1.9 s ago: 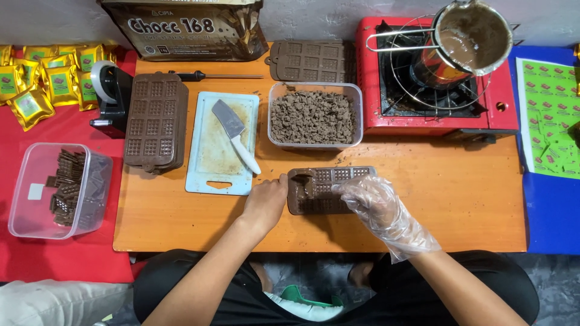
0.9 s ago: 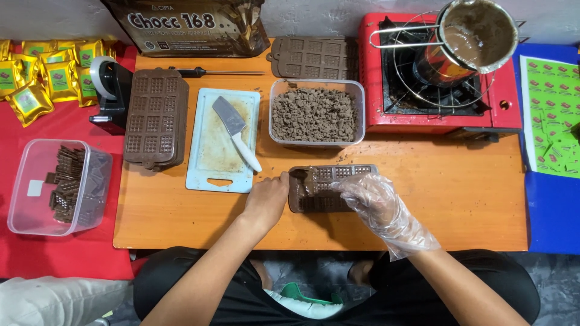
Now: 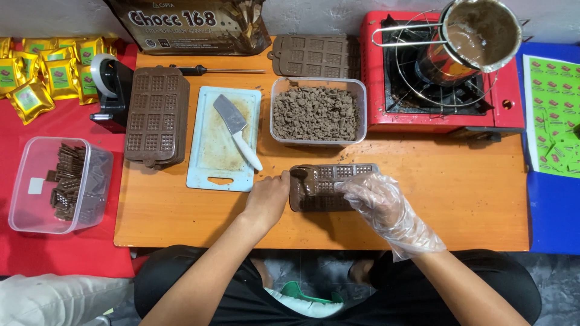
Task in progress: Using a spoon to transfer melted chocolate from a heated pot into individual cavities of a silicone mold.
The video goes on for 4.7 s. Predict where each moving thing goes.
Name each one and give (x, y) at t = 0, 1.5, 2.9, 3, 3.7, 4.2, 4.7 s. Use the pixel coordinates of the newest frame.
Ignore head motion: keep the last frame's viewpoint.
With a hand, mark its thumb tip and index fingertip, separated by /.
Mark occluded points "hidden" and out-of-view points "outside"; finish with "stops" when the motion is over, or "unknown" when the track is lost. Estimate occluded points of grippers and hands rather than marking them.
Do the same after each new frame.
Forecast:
chocolate-coated metal spoon: (324, 180) (326, 184) (341, 178) stops
right hand: (346, 189)/(338, 185) (348, 193)/(339, 191) (366, 190)/(351, 184) (363, 187)/(350, 185) (358, 186)/(352, 191) (366, 184)/(356, 179) (367, 185)/(356, 180)

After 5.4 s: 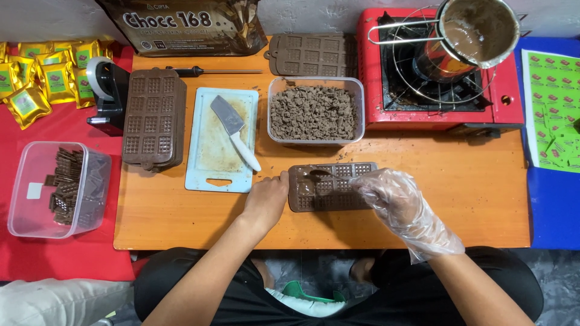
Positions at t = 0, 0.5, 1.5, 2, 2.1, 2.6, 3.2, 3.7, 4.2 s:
chocolate-coated metal spoon: (343, 178) (341, 180) (341, 182) (338, 193) (339, 192) (334, 194) (329, 189) (330, 184) (325, 185)
right hand: (362, 185)/(353, 183) (362, 185)/(351, 184) (366, 187)/(350, 181) (359, 200)/(347, 192) (362, 198)/(349, 190) (356, 202)/(344, 195) (354, 197)/(341, 190) (353, 192)/(342, 187) (348, 193)/(339, 188)

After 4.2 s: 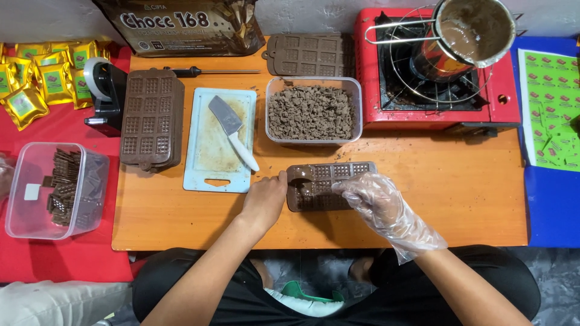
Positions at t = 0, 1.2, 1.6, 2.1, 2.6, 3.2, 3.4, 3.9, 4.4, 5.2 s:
chocolate-coated metal spoon: (324, 185) (329, 185) (326, 184) (325, 185) (325, 184) (330, 180) (331, 182) (336, 181) (342, 180) (344, 178)
right hand: (346, 192)/(337, 187) (352, 193)/(343, 188) (349, 192)/(338, 185) (347, 195)/(335, 188) (348, 194)/(339, 187) (354, 188)/(344, 186) (355, 191)/(346, 186) (356, 189)/(350, 183) (359, 189)/(351, 181) (365, 187)/(357, 180)

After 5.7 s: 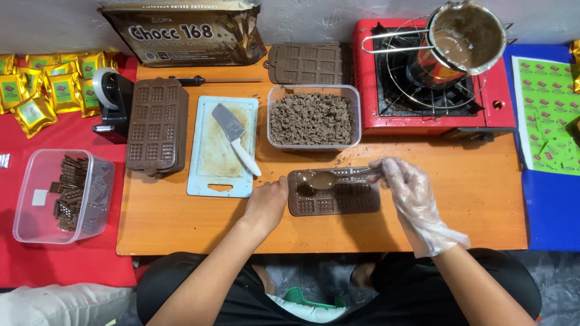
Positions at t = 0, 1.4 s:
chocolate-coated metal spoon: (348, 176) (557, 47)
left hand: (272, 204)/(279, 189) (267, 191)/(275, 184)
right hand: (385, 163)/(370, 166) outside

